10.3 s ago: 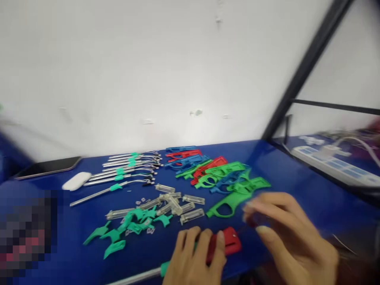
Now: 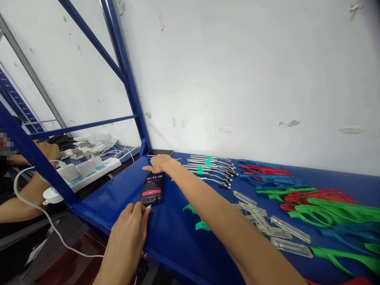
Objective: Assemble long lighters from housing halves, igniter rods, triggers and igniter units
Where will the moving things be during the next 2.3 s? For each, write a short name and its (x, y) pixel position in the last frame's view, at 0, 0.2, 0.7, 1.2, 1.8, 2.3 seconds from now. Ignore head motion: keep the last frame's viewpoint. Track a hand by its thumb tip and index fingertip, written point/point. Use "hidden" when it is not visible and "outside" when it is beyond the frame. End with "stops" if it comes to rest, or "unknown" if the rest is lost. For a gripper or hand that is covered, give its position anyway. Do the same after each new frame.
left hand: (147, 209)/(145, 219) (147, 209)/(144, 219) (145, 209)/(142, 219) (140, 213)/(141, 220) (149, 216)/(143, 215) (148, 215)/(142, 213)

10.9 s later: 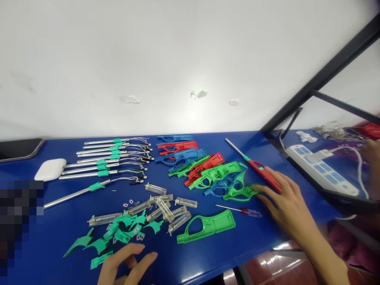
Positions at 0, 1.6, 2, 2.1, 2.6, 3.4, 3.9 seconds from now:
green housing half: (242, 192) hidden (190, 256) (190, 254) (189, 264) stops
metal igniter rod with wires: (96, 187) (101, 186) (89, 190) (72, 210) (100, 240) (140, 282) (139, 282)

